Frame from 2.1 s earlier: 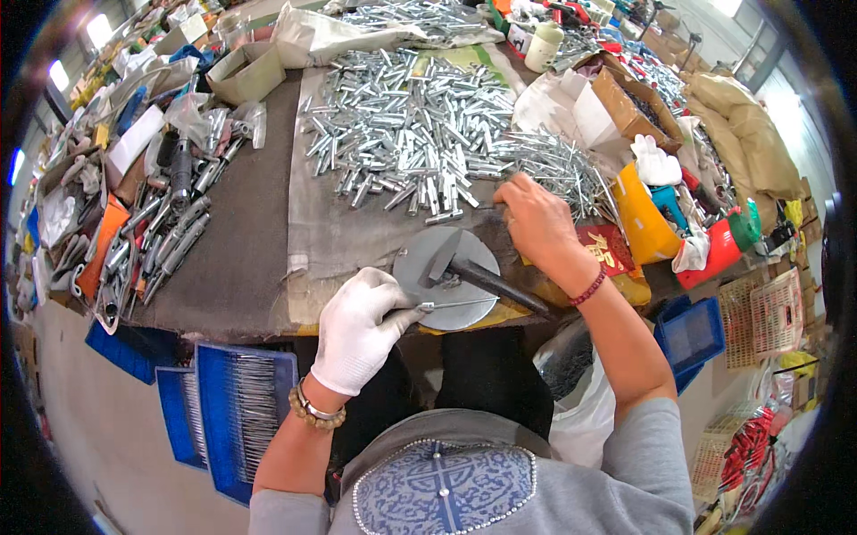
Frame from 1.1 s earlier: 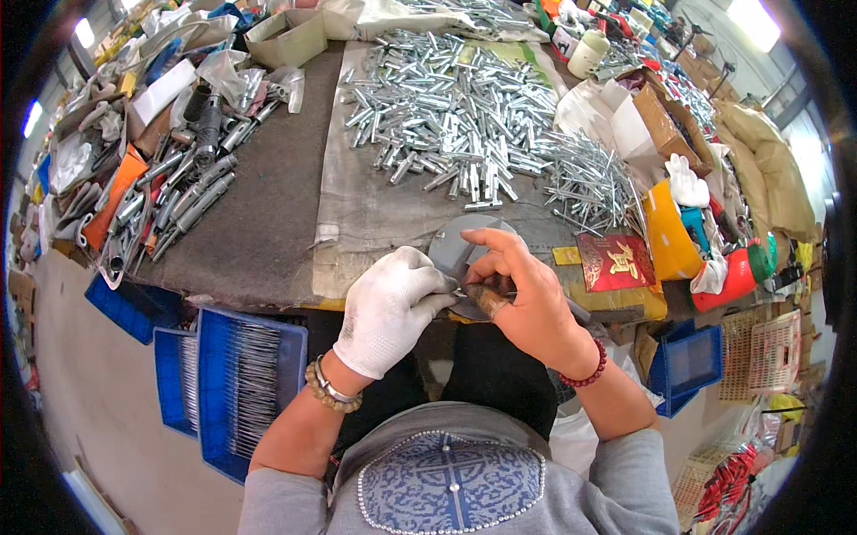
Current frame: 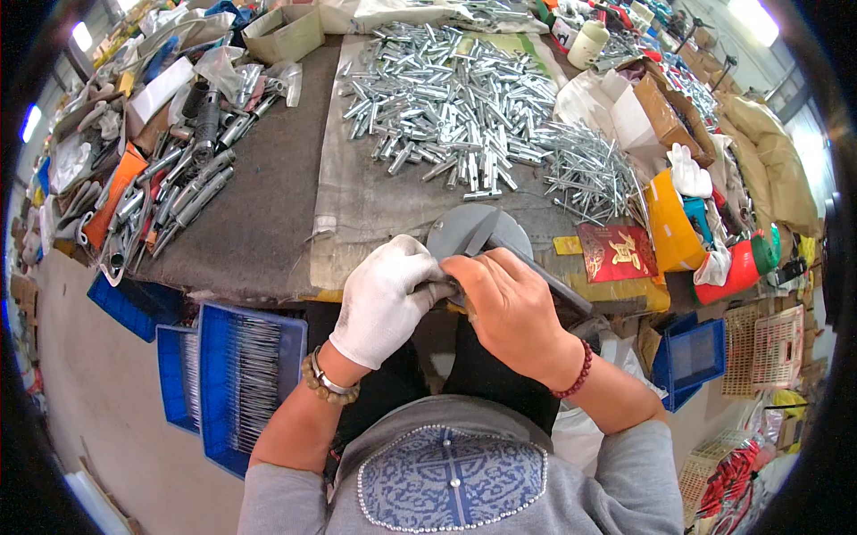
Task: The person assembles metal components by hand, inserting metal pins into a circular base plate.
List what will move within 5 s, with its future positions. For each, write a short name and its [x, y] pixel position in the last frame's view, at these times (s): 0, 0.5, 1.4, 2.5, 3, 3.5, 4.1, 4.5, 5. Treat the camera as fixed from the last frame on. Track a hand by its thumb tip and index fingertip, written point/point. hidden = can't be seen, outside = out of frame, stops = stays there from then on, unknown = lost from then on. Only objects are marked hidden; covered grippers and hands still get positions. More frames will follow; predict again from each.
dark-handled hammer: [522, 263] [510, 254] [510, 276] hidden hidden hidden [586, 241] stops
silver metal socket sleeve: [449, 284] [448, 282] [447, 279] [449, 273] [435, 277] [433, 277] [456, 273] [449, 280] [443, 280]
right hand: [469, 289]/[451, 264] [543, 289]/[534, 244] [543, 310]/[527, 272] [534, 207]/[530, 201] [496, 198]/[494, 188] [495, 198]/[486, 180] [523, 293]/[507, 274] [506, 298]/[504, 285] [497, 296]/[494, 286]

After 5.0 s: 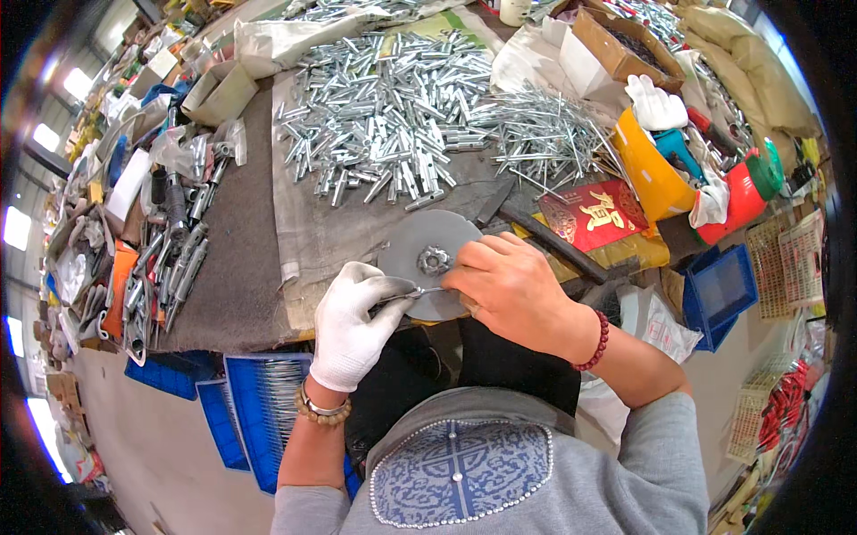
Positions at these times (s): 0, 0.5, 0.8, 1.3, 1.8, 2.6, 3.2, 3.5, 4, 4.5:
dark-handled hammer: [532, 226] [525, 221] [518, 230] [440, 305] [464, 278] [462, 262] stops
silver metal socket sleeve: [411, 293] [412, 296] [416, 293] [417, 292] [420, 291] [419, 293] [426, 294] [410, 307] [286, 423] [295, 455]
thin silver metal rod: [434, 289] [457, 283] [460, 280] [464, 272] [452, 282] [461, 287] [450, 334] [434, 349] [319, 436] hidden
left hand: [405, 305]/[403, 290] [406, 306]/[399, 298] [409, 306]/[398, 296] [412, 305]/[398, 295] [412, 304]/[403, 293] [414, 304]/[404, 294] [415, 330]/[395, 293] [418, 332]/[390, 299] [297, 427]/[281, 422] [294, 456]/[290, 457]
right hand: [467, 297]/[459, 289] [551, 249]/[540, 209] [553, 269]/[536, 214] [501, 316]/[457, 291] [520, 304]/[481, 259] [513, 287]/[470, 251] [475, 370]/[451, 348] [463, 383]/[442, 356] [423, 377]/[404, 357] [442, 376]/[417, 362]

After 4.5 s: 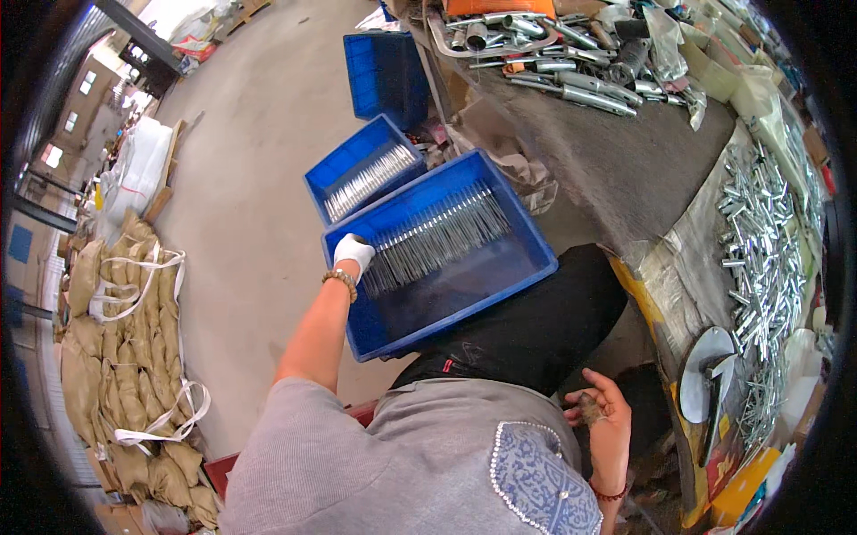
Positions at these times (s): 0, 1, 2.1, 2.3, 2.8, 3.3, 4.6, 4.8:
left hand: [371, 250]/[365, 245] [559, 356]/[575, 348] [557, 386]/[563, 380] [555, 382]/[561, 377] [559, 387]/[575, 386] [554, 390]/[571, 387] [560, 371]/[574, 366] [568, 353]/[581, 345]
right hand: [582, 401]/[585, 371] [543, 420]/[536, 404] [538, 412]/[546, 404] [538, 410]/[545, 401] [537, 413]/[539, 398] [538, 411]/[541, 396] [531, 416]/[540, 386] [528, 419]/[579, 362]

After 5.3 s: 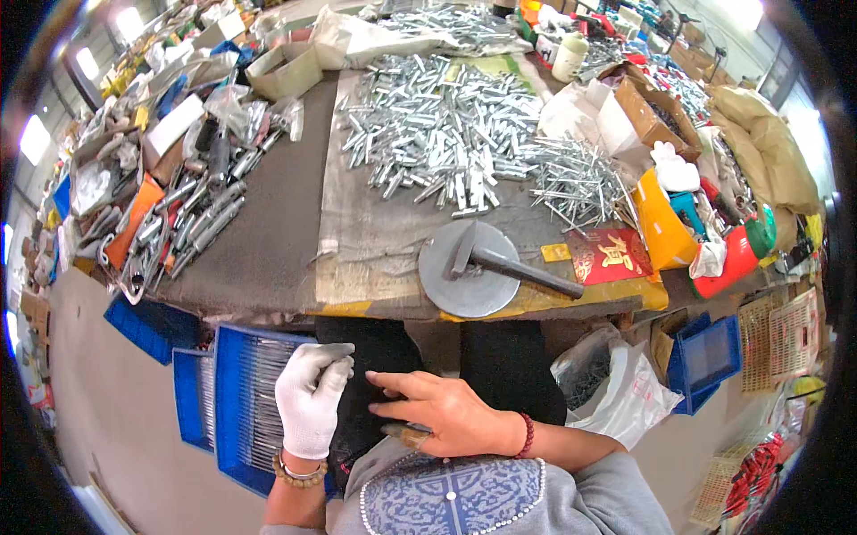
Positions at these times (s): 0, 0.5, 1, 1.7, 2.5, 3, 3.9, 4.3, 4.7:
silver metal socket sleeve: hidden hidden [440, 226] [441, 298] [443, 303] [447, 303] [451, 301] stops
thin silver metal rod: hidden hidden hidden [466, 295] [464, 299] [485, 298] [463, 302] [468, 300] [474, 297]
left hand: [344, 359]/[345, 352] [461, 215]/[455, 210] [426, 230]/[422, 220] [433, 310]/[430, 293] [435, 313]/[431, 301] [436, 312]/[433, 302] [440, 312]/[439, 298] [434, 307]/[438, 295] [442, 306]/[440, 295]
right hand: [400, 433]/[365, 395] [507, 348]/[500, 321] [565, 227]/[566, 227] [495, 311]/[489, 299] [494, 301]/[487, 292] [530, 199]/[529, 197] [481, 307]/[470, 290] [473, 307]/[470, 298] [496, 299]/[477, 267]

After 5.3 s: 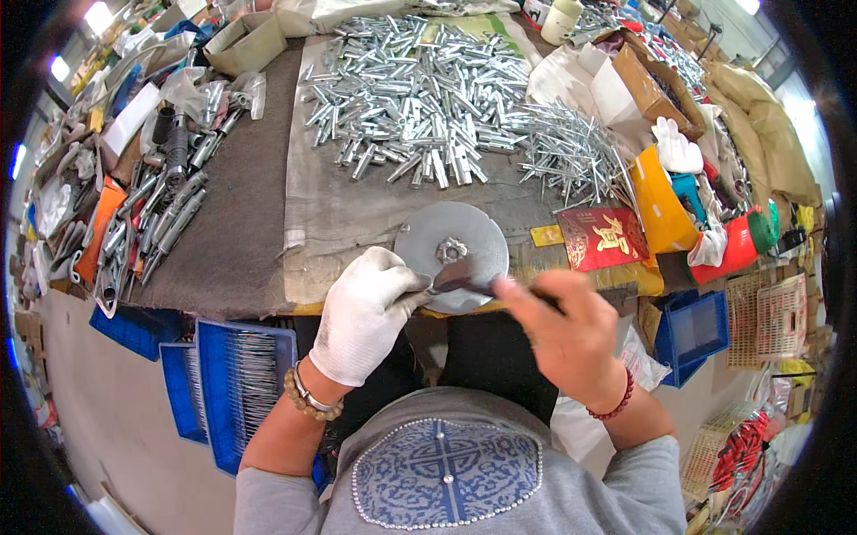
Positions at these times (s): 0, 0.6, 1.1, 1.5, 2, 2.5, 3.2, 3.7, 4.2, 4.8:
dark-handled hammer: [485, 285] [483, 260] stops
silver metal socket sleeve: [427, 290] [431, 291] [433, 289] [414, 291] [242, 438] hidden hidden hidden hidden hidden
thin silver metal rod: [463, 292] [467, 295] [453, 334] [433, 343] hidden hidden hidden hidden hidden hidden
silver metal socket sleeve: hidden hidden hidden hidden hidden hidden hidden hidden [356, 159] [429, 291]
left hand: [420, 300]/[419, 286] [419, 300]/[420, 286] [418, 317]/[398, 275] [418, 325]/[387, 281] [250, 440]/[234, 434] [246, 452]/[242, 449] [199, 432]/[200, 432] [306, 219]/[298, 201] [356, 173]/[355, 144] [426, 302]/[421, 291]
right hand: [527, 315]/[498, 280] [504, 316]/[497, 295] [461, 370]/[454, 345] [453, 375]/[435, 341] [418, 367]/[399, 342] [418, 368]/[402, 351] [422, 363]/[406, 352] [428, 374]/[418, 336] [495, 351]/[485, 330] [542, 243]/[543, 227]

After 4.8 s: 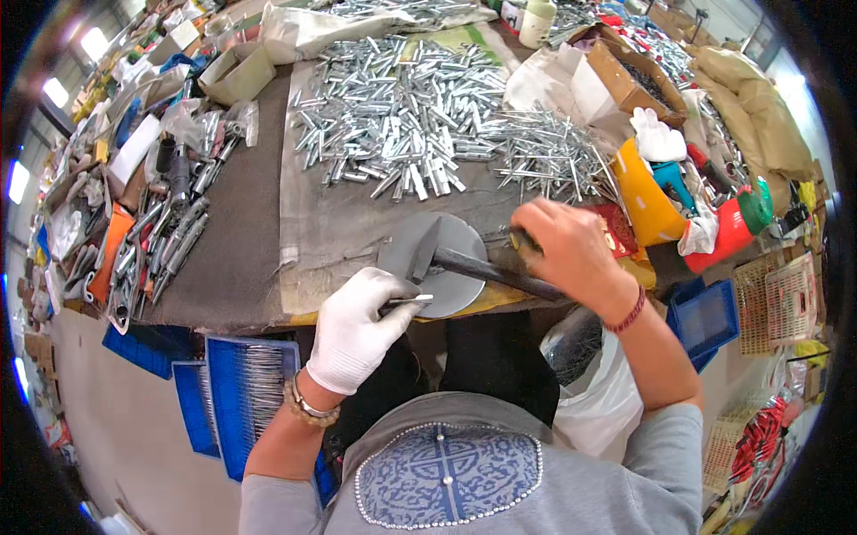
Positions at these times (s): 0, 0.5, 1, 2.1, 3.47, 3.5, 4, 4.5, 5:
dark-handled hammer: [475, 267] [475, 267] [475, 267] [475, 267] [459, 258] [459, 258] [470, 289] [459, 257] [482, 260]
thin silver metal rod: hidden [440, 296] [436, 299] hidden [461, 296] [461, 296] [448, 295] [447, 310] [446, 327]
right hand: [525, 245]/[523, 229] [470, 310]/[464, 299] [459, 311]/[463, 308] [481, 202]/[481, 191] [495, 277]/[481, 249] [497, 277]/[481, 249] [510, 319]/[485, 277] [512, 280]/[476, 249] [464, 348]/[463, 328]

